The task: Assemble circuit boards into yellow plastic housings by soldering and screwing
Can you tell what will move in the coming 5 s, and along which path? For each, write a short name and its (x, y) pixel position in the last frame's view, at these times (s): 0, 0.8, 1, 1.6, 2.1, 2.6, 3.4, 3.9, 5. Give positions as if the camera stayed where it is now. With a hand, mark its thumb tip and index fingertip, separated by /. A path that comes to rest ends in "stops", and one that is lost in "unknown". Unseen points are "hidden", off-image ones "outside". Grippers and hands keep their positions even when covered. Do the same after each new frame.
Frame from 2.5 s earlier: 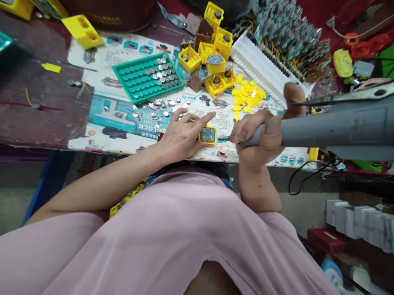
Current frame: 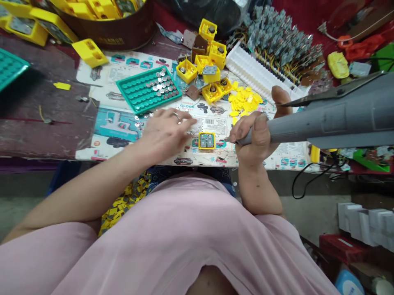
grey electric screwdriver: (323, 125) (366, 134) (353, 130) (323, 130) (322, 125) (315, 130) (278, 130) (278, 124) (302, 128)
yellow plastic housing: (207, 142) (201, 114) (190, 80) (183, 75) stops
yellow plastic housing: (90, 52) (90, 52) (90, 52) (84, 45) (179, 111) (180, 120) (108, 125) stops
yellow plastic housing: (54, 26) (54, 26) (54, 26) (54, 26) (54, 26) (54, 26) (58, 28) (129, 102) (190, 144)
left hand: (190, 133)/(194, 125) (209, 108)/(208, 104) (197, 57)/(201, 60) (113, 44)/(98, 43) (185, 124)/(185, 91) (184, 130)/(183, 102) (52, 7)/(49, 12) (97, 109)/(108, 109) (186, 134)/(191, 135)
right hand: (257, 119)/(276, 88) (277, 128)/(299, 107) (276, 128)/(297, 108) (268, 126)/(287, 105) (259, 126)/(273, 104) (263, 127)/(279, 107) (252, 121)/(274, 94) (248, 116)/(265, 96) (256, 122)/(268, 103)

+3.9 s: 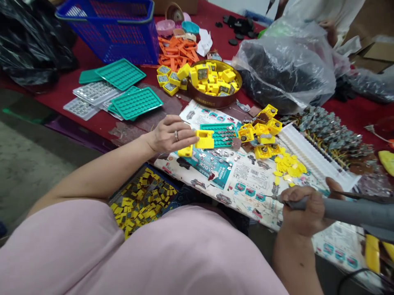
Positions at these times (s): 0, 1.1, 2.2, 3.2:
grey electric screwdriver: (342, 211) (371, 227) (368, 236) (372, 229)
yellow plastic housing: (204, 139) (234, 184) (248, 194) (251, 196)
small brown and grey circuit board: hidden (234, 185) (248, 193) (251, 196)
left hand: (191, 141)/(193, 141) (237, 177)/(237, 177) (247, 202)/(259, 176) (252, 210)/(263, 180)
right hand: (310, 191)/(327, 181) (321, 202)/(331, 188) (311, 212)/(330, 191) (313, 203)/(290, 184)

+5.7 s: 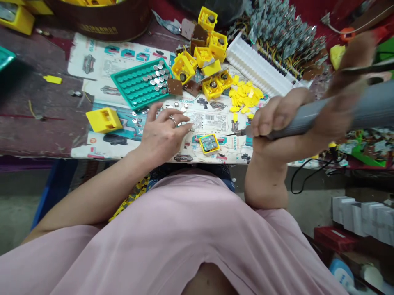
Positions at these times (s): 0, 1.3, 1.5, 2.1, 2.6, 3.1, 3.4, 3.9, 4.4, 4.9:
grey electric screwdriver: (326, 114) (327, 128) (326, 131) (323, 138) (317, 136) (335, 132) (301, 133) (303, 127) (309, 123) (316, 134)
yellow plastic housing: (209, 143) (216, 148) (214, 148) (206, 147) (206, 147) (209, 111) (206, 88) (201, 105) stops
yellow plastic housing: hidden hidden hidden hidden hidden hidden hidden hidden (80, 27) (151, 100)
small brown and grey circuit board: (209, 143) (212, 147) (212, 147) (204, 133) (194, 132) hidden hidden hidden hidden hidden
left hand: (189, 132)/(195, 129) (210, 152)/(215, 150) (210, 150)/(216, 141) (207, 134)/(211, 128) (201, 138)/(210, 121) (210, 118)/(213, 101) (209, 85)/(207, 58) outside (95, 58)/(97, 62) (160, 116)/(155, 113)
right hand: (318, 96)/(322, 51) (254, 126)/(263, 105) (256, 128)/(266, 98) (278, 129)/(295, 104) (275, 128)/(293, 105) (270, 128)/(289, 108) (266, 127)/(288, 104) (267, 119)/(285, 97) (261, 119)/(280, 98) (269, 128)/(286, 107)

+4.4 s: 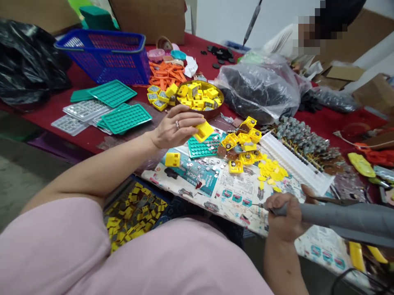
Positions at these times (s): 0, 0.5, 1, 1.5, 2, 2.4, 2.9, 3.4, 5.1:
grey electric screwdriver: (332, 216) (338, 229) (354, 237) (341, 230) (309, 222) (313, 212) (323, 208) (328, 219) (353, 239)
yellow plastic housing: (204, 130) (219, 163) (240, 194) (231, 190) (178, 137) (161, 150) stops
yellow plastic housing: hidden hidden hidden hidden hidden hidden hidden (214, 153) (220, 190)
left hand: (195, 135)/(192, 134) (215, 171)/(210, 167) (237, 200)/(239, 203) (227, 196)/(230, 199) (183, 135)/(178, 131) (179, 111)/(179, 109) (197, 97)/(199, 92) (201, 157)/(205, 159) (215, 197)/(214, 193)
right hand: (290, 198)/(304, 187) (297, 208)/(310, 196) (300, 210)/(312, 197) (298, 208)/(303, 192) (292, 209)/(308, 197) (287, 199)/(300, 187) (286, 193)/(300, 183) (288, 201)/(301, 190) (228, 212)/(238, 191)

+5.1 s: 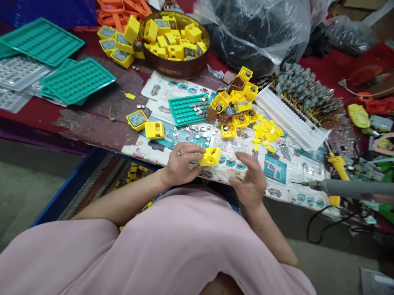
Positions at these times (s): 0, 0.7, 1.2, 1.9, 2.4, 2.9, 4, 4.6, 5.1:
grey electric screwdriver: (354, 189) (354, 189) (354, 189) (354, 189) (354, 189) outside (327, 161) (317, 157) (320, 165)
yellow plastic housing: (211, 157) (223, 156) (245, 150) (247, 155) (236, 159) (232, 166) (229, 161) stops
left hand: (206, 163)/(204, 160) (195, 155)/(200, 151) (202, 153)/(207, 151) (223, 154)/(229, 146) (238, 152)/(242, 158) (232, 162)/(238, 158) (224, 166)/(229, 164) (229, 168)/(225, 169) (229, 169)/(231, 149)
right hand: (220, 177)/(230, 155) (215, 158)/(222, 144) (260, 143)/(243, 139) (262, 150)/(245, 144) unknown

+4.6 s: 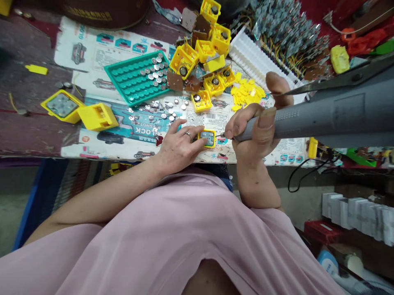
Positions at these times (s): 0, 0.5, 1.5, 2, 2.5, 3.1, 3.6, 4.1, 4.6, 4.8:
grey electric screwdriver: (320, 116) (321, 128) (330, 143) (325, 132) (320, 119) (351, 138) (371, 147) (370, 143) (353, 129) (349, 124)
yellow plastic housing: (207, 138) (206, 138) (213, 138) (214, 138) (213, 139) (213, 139) (215, 140) (223, 35) (202, 35) (202, 35)
left hand: (208, 146)/(205, 148) (209, 147)/(207, 124) (213, 146)/(211, 137) (214, 145)/(210, 141) (215, 148)/(212, 139) (210, 136)/(213, 118) (211, 139)/(208, 136) (196, 41)/(206, 57) outside outside
right hand: (261, 115)/(271, 73) (270, 126)/(277, 72) (264, 134)/(273, 93) unknown

